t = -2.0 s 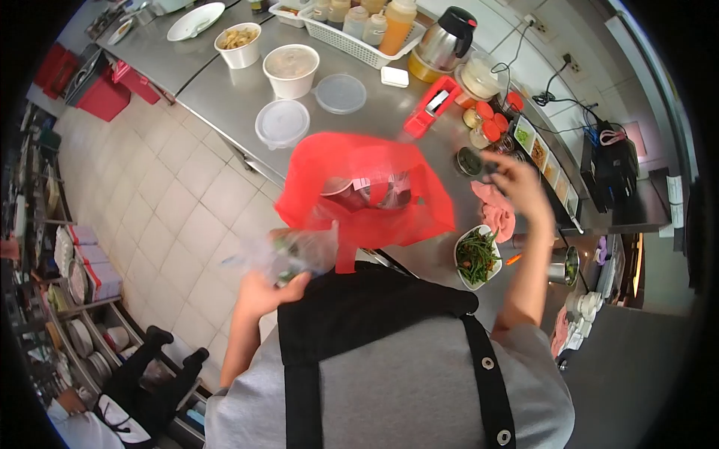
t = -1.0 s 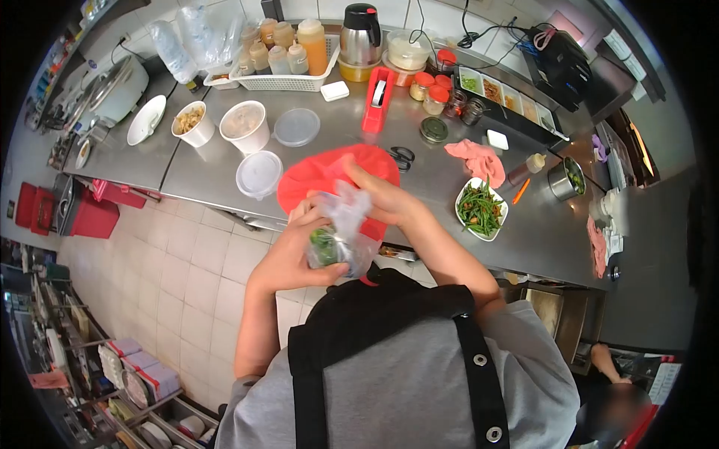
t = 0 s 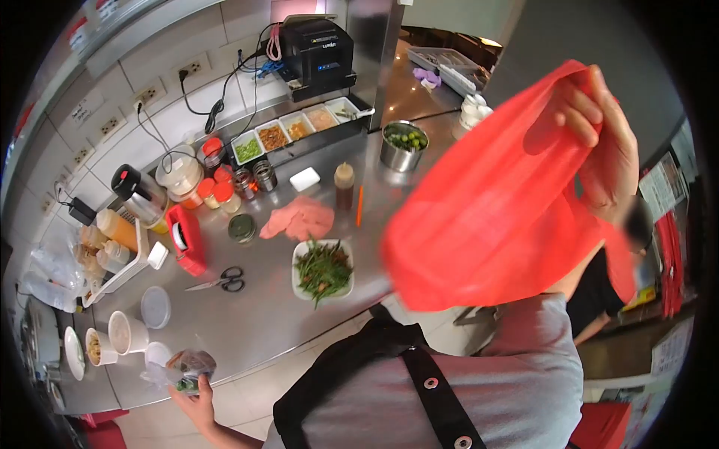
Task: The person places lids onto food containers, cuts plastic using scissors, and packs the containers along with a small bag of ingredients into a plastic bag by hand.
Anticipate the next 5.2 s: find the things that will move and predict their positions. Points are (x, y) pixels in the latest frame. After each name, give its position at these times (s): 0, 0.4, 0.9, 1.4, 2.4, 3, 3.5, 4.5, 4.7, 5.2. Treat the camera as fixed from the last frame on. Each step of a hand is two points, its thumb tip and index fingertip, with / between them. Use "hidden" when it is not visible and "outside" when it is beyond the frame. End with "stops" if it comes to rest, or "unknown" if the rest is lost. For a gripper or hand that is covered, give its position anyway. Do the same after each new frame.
red plastic bag: (506, 208) (475, 84) (405, 85) (396, 83) stops
small clear bag of greens and sauce: (189, 372) (251, 325) (248, 343) (205, 387) (130, 384) (128, 375) stops
whitish round plastic lid with tab: (158, 358) (158, 358) (158, 358) (158, 358) (199, 328) (206, 314) stops
left hand: (199, 377)/(172, 369) (263, 316)/(238, 319) (257, 332)/(236, 341) (201, 374)/(201, 390) (134, 378)/(127, 387) (166, 284)/(182, 289) (195, 266)/(197, 268) (95, 339)/(86, 328) (116, 336)/(106, 322) (138, 327)/(114, 312)
right hand: (592, 70)/(580, 84) (478, 32)/(482, 42) (408, 54)/(402, 59) (445, 76)/(438, 70) (213, 343)/(209, 338) (158, 282)/(162, 286) (227, 429)/(228, 426) (143, 324)/(159, 321) (159, 329)/(174, 328) (165, 329)/(178, 328)

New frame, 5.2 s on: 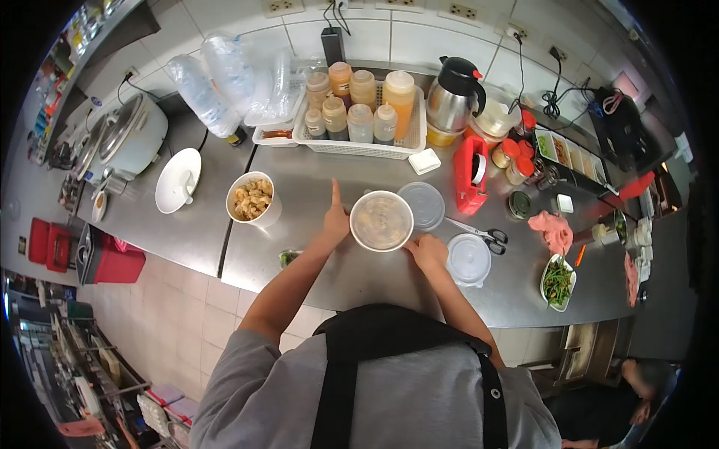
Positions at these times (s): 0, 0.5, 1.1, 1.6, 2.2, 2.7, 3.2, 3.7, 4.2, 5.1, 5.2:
white paper tub of soup: (381, 221) (384, 222) (390, 247) (361, 243) (362, 243) (361, 232) (358, 230) (358, 230) (358, 230) (391, 245) (392, 249)
left hand: (355, 216)/(329, 179) (359, 210)/(362, 210) (366, 242)/(366, 233) (324, 250)/(349, 234) (323, 254)/(344, 239) (369, 254)/(343, 223) (474, 199)/(474, 210) (478, 203)/(470, 198) (326, 197)/(308, 176) (370, 221)/(378, 223) (376, 229)/(378, 225)
right hand: (403, 243)/(416, 249) (405, 243)/(417, 251) (415, 254)/(419, 250) (412, 201)/(413, 182) (394, 228)/(377, 224) (492, 186)/(496, 192) (493, 325)/(496, 326) (470, 354)/(471, 357) (402, 277)/(419, 291) (414, 264)/(421, 265) (419, 264)/(423, 263)

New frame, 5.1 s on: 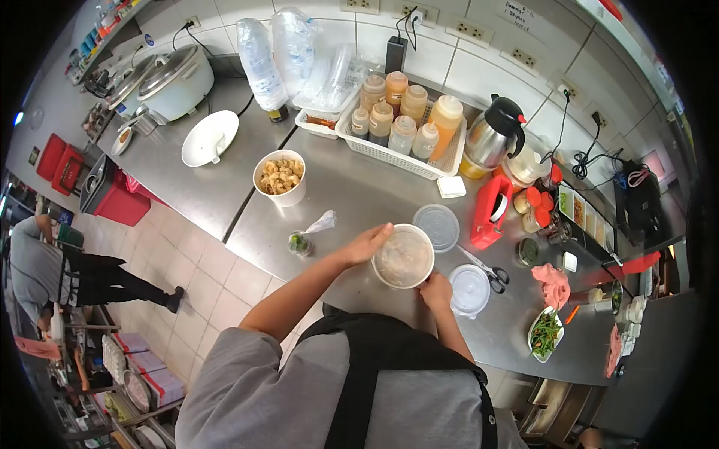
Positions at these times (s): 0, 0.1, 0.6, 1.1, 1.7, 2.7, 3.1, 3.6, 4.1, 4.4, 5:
white paper tub of soup: (402, 256) (403, 259) (383, 261) (386, 227) (393, 216) (404, 190) stops
white paper tub of fried pieces: (281, 177) (281, 177) (281, 177) (281, 177) (281, 177) (340, 206) (391, 248) (403, 249) (403, 250) (401, 254) (413, 265)
clear round plastic lid: (436, 228) (436, 228) (436, 228) (436, 228) (436, 228) (409, 251) (411, 242) (403, 248) (404, 249) (402, 253) (413, 264)
left hand: (392, 226)/(396, 232) (396, 235)/(396, 233) (362, 242)/(382, 245) (361, 218)/(381, 217) (366, 204)/(383, 203) (311, 207)/(312, 203) (371, 238)/(368, 228) (382, 237)/(390, 218) (385, 239)/(398, 214) (381, 244)/(378, 228) (395, 254)/(410, 233)
right hand: (418, 280)/(424, 284) (422, 282)/(426, 282) (429, 272)/(440, 272) (451, 232)/(439, 224) (432, 216)/(426, 214) (406, 277)/(412, 275) (402, 275)/(407, 270) (429, 248)/(433, 229) (425, 254)/(432, 227) (417, 263)/(426, 237) (425, 240)/(423, 235)

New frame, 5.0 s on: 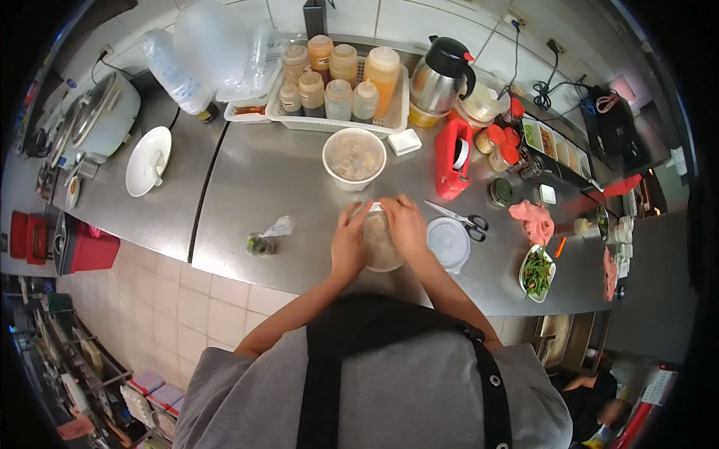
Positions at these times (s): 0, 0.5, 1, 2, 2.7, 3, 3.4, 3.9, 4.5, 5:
left hand: (357, 231)/(367, 205) (364, 237)/(365, 205) (369, 201)/(376, 195) (384, 201)/(389, 197) (445, 210)/(451, 205) (454, 173)/(459, 193) (461, 190)/(449, 190) (354, 181)/(310, 146) (333, 211)/(317, 192) (329, 211)/(312, 188)
right hand: (386, 208)/(383, 203) (409, 227)/(410, 209) (403, 213)/(404, 207) (401, 208)/(402, 204) (466, 170)/(464, 176) (484, 310)/(486, 309) (461, 392)/(464, 393) (476, 290)/(495, 309) (393, 234)/(407, 233) (397, 242)/(407, 245)

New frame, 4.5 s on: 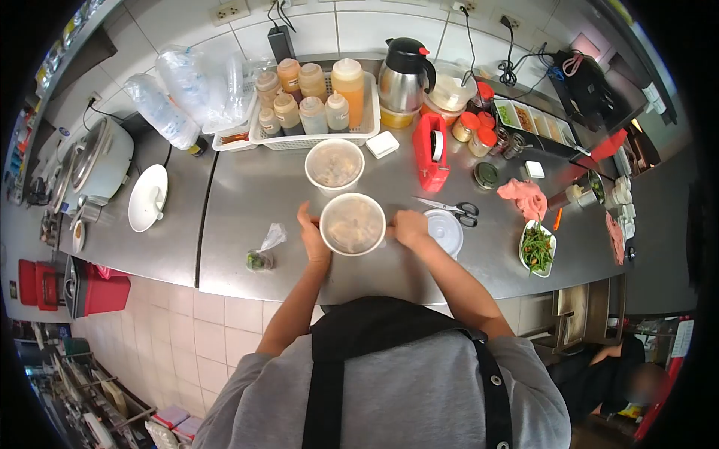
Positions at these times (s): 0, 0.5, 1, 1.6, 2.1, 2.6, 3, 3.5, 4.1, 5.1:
white paper tub of fried pieces: (353, 224) (358, 232) (372, 240) (347, 235) (351, 214) (357, 220) (353, 196) (365, 232) stops
clear round plastic lid: (353, 223) (358, 231) (371, 240) (347, 234) (321, 213) (358, 220) (353, 195) (365, 232) stops
left hand: (322, 219)/(305, 203) (319, 220)/(300, 200) (351, 234)/(347, 221) (323, 241)/(344, 230) (296, 220)/(337, 196) (328, 233)/(345, 217) (327, 213)/(328, 199) (340, 251)/(311, 231) (447, 187)/(451, 196) (357, 171)/(320, 143)
right hand: (384, 232)/(397, 230) (389, 240)/(399, 241) (400, 237)/(404, 238) (385, 236)/(401, 244) (371, 212)/(357, 206) (402, 181)/(382, 185) (373, 216)/(381, 194) (384, 233)/(386, 228) (471, 207)/(467, 205) (468, 275)/(485, 287)

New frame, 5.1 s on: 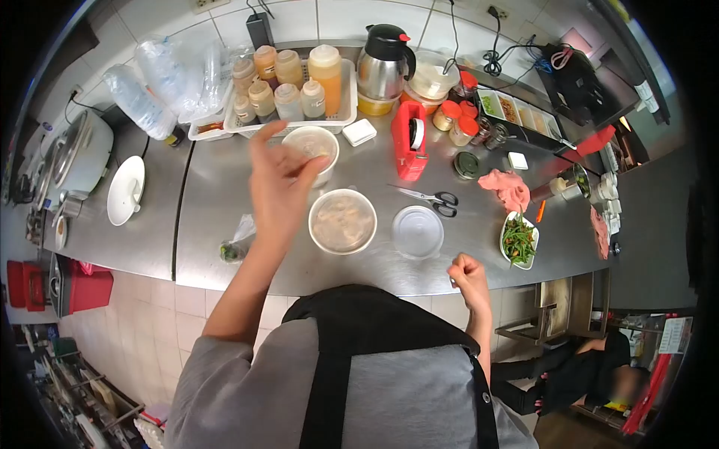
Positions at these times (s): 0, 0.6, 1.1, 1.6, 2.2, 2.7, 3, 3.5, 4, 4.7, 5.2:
small clear bag of greens and sauce: (233, 250) (233, 250) (233, 250) (233, 250) (235, 258) (264, 251) (267, 249) (265, 250) (265, 258) (261, 261) (256, 261)
black-handled scissors: (433, 199) (433, 199) (433, 199) (433, 199) (433, 199) (433, 199) (431, 199) (436, 201) (302, 248) (273, 246) (270, 244)
white paper tub of fried pieces: (343, 221) (343, 221) (354, 225) (321, 216) (286, 219) (259, 208) stops
clear round plastic lid: (343, 221) (343, 221) (354, 225) (321, 216) (286, 217) (259, 206) stops
left hand: (324, 158)/(286, 129) (308, 210)/(289, 192) (328, 220)/(330, 213) (289, 220)/(312, 206) (246, 264)/(228, 247) (278, 253)/(254, 245) (239, 238)/(243, 237) (240, 242)/(237, 238) (236, 260)/(233, 252) (236, 255)/(232, 249) (242, 246)/(240, 241)
right hand: (445, 267)/(462, 279) (374, 233)/(386, 231) (380, 229)/(392, 228) (375, 213)/(378, 200) (303, 204)/(302, 210) (341, 201)/(339, 206) (455, 211)/(447, 200) (448, 215)/(443, 196) (324, 257)/(308, 234) (288, 248)/(273, 235) (286, 248)/(272, 235)

